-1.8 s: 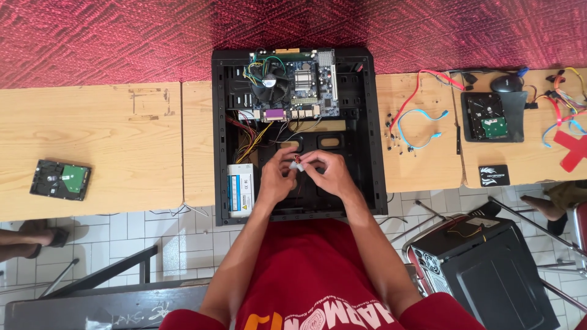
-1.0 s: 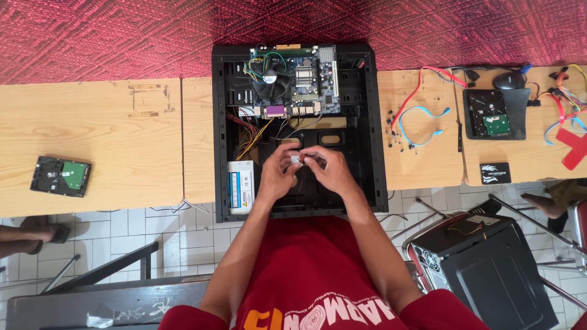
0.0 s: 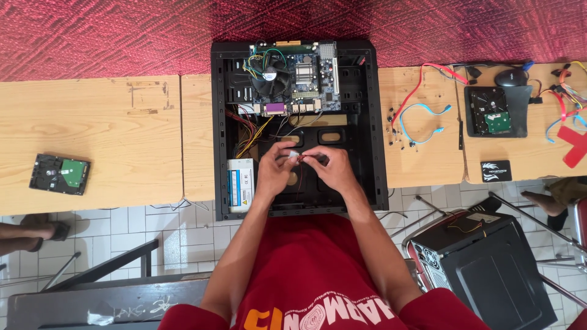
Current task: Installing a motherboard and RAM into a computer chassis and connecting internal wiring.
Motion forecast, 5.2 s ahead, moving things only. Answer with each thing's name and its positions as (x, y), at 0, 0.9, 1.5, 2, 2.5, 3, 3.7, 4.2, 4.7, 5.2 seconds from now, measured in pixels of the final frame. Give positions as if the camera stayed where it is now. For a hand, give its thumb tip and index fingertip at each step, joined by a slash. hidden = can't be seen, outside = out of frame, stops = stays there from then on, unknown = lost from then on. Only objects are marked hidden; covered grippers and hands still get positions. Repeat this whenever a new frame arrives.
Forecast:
white Molex connector cable: (296, 156) (300, 158) (296, 159) (295, 158) (296, 157) (299, 165) (307, 166) (296, 159) stops
left hand: (294, 159)/(294, 143) (303, 161)/(305, 146) (285, 154)/(297, 148) (291, 159)/(295, 153) (299, 158)/(290, 149) (292, 167)/(298, 158) (307, 181)/(310, 163) (291, 150)/(298, 149) (291, 154)/(289, 145) (299, 151)/(293, 148)
right hand: (303, 158)/(302, 153) (297, 171)/(301, 164) (300, 165)/(298, 161) (300, 165)/(300, 160) (300, 168)/(301, 162) (306, 167)/(312, 164) (312, 168)/(316, 164) (303, 172)/(315, 170) (303, 171)/(300, 165) (300, 171)/(298, 170)

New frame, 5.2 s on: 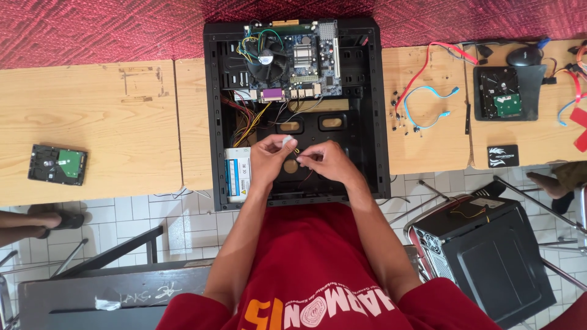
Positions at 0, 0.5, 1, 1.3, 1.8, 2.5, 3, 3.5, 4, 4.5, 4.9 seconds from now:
white Molex connector cable: (292, 146) (290, 145) (289, 141) (290, 144) (289, 142) (291, 142) (292, 140) (285, 140) (300, 149) (302, 145) (308, 143)
left hand: (298, 140)/(292, 136) (292, 142)/(288, 138) (293, 139)/(287, 135) (300, 143)/(290, 137) (298, 143)/(288, 136) (295, 142)/(289, 137) (287, 134)/(291, 130) (279, 133)/(282, 125) (296, 143)/(294, 136) (296, 142)/(291, 138) (299, 142)/(303, 135)
right hand: (300, 160)/(297, 160) (306, 155)/(304, 161) (301, 156)/(298, 160) (300, 160)/(297, 163) (300, 153)/(298, 154) (300, 150)/(298, 151) (309, 142)/(308, 143) (302, 149)/(304, 157) (305, 150)/(296, 134) (310, 139)/(317, 138) (316, 138)/(325, 138)

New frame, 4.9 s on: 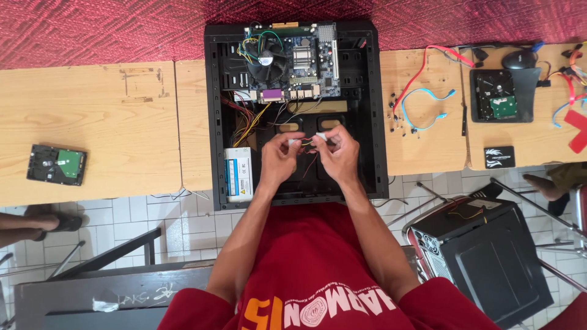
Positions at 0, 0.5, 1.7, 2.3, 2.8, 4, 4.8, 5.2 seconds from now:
white Molex connector cable: (307, 142) (303, 147) (308, 150) (309, 141) (313, 143) (316, 137) (317, 137) (319, 131)
left hand: (299, 142)/(303, 134) (296, 144)/(300, 140) (303, 157)/(304, 152) (308, 149)/(313, 151) (312, 149)/(318, 156) (314, 142)/(317, 151) (316, 144)/(313, 158) (317, 138)/(320, 151)
right hand: (315, 137)/(324, 138) (301, 153)/(302, 142) (310, 149)/(311, 142) (300, 151)/(299, 146) (308, 145)/(305, 145) (314, 134)/(308, 136) (316, 132)/(317, 139) (318, 130)/(317, 136)

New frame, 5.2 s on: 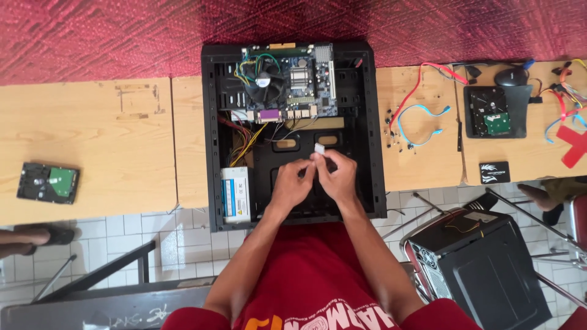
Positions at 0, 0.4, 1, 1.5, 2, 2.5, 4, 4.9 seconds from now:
white Molex connector cable: (316, 155) (299, 144) (292, 146) (292, 145) (294, 168) (290, 163) (303, 180) (302, 166)
yellow and black power supply cable: (254, 138) (254, 138) (254, 138) (254, 138) (254, 138) (254, 138) (269, 136) (260, 133)
left hand: (314, 162)/(317, 175) (298, 155)/(296, 161) (292, 166)/(285, 165) (290, 160)/(290, 165) (292, 167)/(283, 162) (288, 168)/(284, 164) (313, 180)/(319, 180) (291, 187)/(294, 187)
right hand: (315, 153)/(314, 159) (302, 145)/(307, 150) (295, 151)/(292, 143) (293, 145)/(291, 139) (295, 168)/(296, 170) (298, 160)/(292, 164) (309, 145)/(306, 142) (305, 143)/(323, 119)

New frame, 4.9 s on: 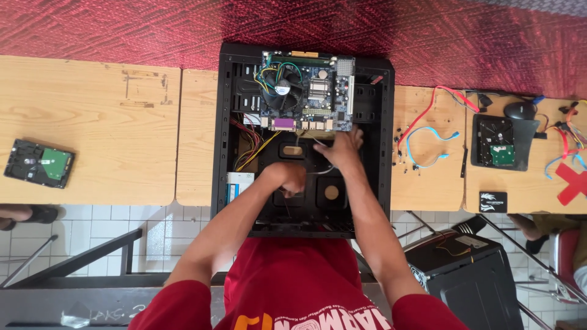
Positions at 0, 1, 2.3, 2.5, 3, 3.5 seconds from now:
white Molex connector cable: (307, 174) (293, 170) (300, 169) (306, 183) stops
left hand: (294, 195)/(296, 195) (308, 252)/(302, 228) (306, 241)/(308, 228) (309, 244)/(309, 231) (307, 189)/(296, 189) (309, 167)/(296, 149)
right hand: (314, 152)/(335, 130) (301, 137)/(303, 133) (318, 145)/(323, 147) (320, 155)/(322, 151) (322, 162)/(322, 162) (319, 147)/(321, 153)

